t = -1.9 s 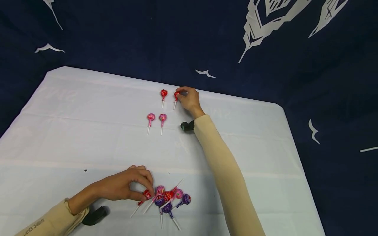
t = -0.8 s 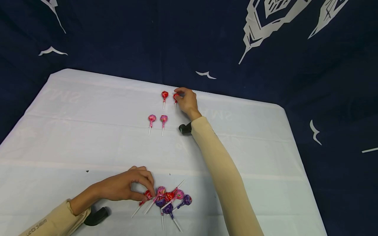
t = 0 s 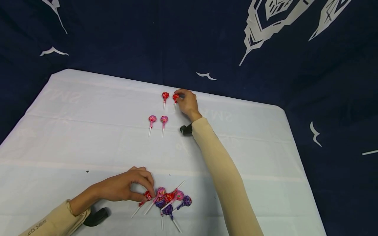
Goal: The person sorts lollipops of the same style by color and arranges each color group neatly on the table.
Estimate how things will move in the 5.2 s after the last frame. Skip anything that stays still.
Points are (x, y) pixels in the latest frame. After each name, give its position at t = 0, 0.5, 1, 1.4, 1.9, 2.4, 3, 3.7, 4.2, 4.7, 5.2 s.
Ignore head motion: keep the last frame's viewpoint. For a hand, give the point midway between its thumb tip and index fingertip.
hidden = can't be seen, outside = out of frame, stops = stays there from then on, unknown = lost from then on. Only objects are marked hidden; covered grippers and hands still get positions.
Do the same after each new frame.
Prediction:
red lollipop: (144, 201) (144, 201) (144, 201) (144, 201) (144, 201) (144, 201) (146, 199) (146, 199) (147, 187) (144, 145) (149, 108)
left hand: (155, 201) (154, 201) (156, 201) (155, 200) (156, 198) (156, 198) (156, 198) (157, 198) (156, 185) (152, 142) (156, 105)
right hand: (180, 96) (181, 94) (186, 100) (174, 137) (168, 174) (163, 190) stops

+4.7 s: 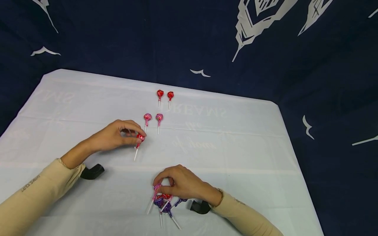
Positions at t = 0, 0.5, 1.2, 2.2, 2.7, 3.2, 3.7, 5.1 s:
red lollipop: (139, 143) (144, 106) (147, 97) stops
pink lollipop: (155, 193) (156, 193) (156, 192) (156, 192) (156, 192) (156, 192) (156, 192) (159, 185)
left hand: (147, 139) (150, 103) (154, 93) (155, 92) (154, 91) (149, 91) (149, 115) (166, 204)

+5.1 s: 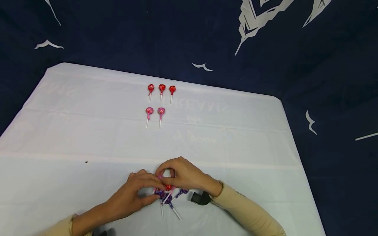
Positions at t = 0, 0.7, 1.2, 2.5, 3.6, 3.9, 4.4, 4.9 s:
pink lollipop: (160, 178) (160, 178) (159, 177) (169, 143) (171, 116) stops
purple lollipop: (161, 198) (161, 198) (156, 202) stops
right hand: (162, 180) (162, 179) (162, 178) (172, 138) (174, 112) stops

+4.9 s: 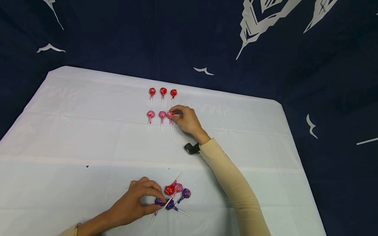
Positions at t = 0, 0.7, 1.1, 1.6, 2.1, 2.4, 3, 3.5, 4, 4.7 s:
right hand: (174, 114) (176, 113) (177, 113) (181, 115) (181, 133) (180, 151) (182, 184) (179, 188) stops

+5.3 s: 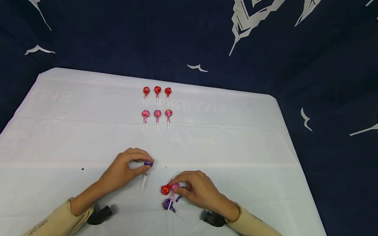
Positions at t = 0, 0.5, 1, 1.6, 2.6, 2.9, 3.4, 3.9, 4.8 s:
purple lollipop: (147, 170) (140, 143) stops
pink lollipop: (174, 192) (174, 192) (174, 192) (174, 192) (173, 192) (173, 192) (173, 192) (174, 192) (179, 169)
left hand: (155, 166) (147, 139) stops
right hand: (174, 189) (175, 189) (176, 188) (177, 187) (177, 189) (177, 189) (177, 189) (177, 188) (182, 166)

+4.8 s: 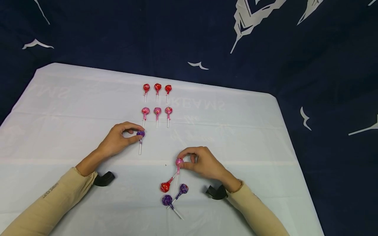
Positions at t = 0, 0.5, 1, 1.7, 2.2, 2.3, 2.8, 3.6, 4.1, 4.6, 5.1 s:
pink lollipop: (179, 167) (184, 132) (179, 115) (177, 114) (179, 114) stops
right hand: (182, 164) (187, 128) (183, 111) stops

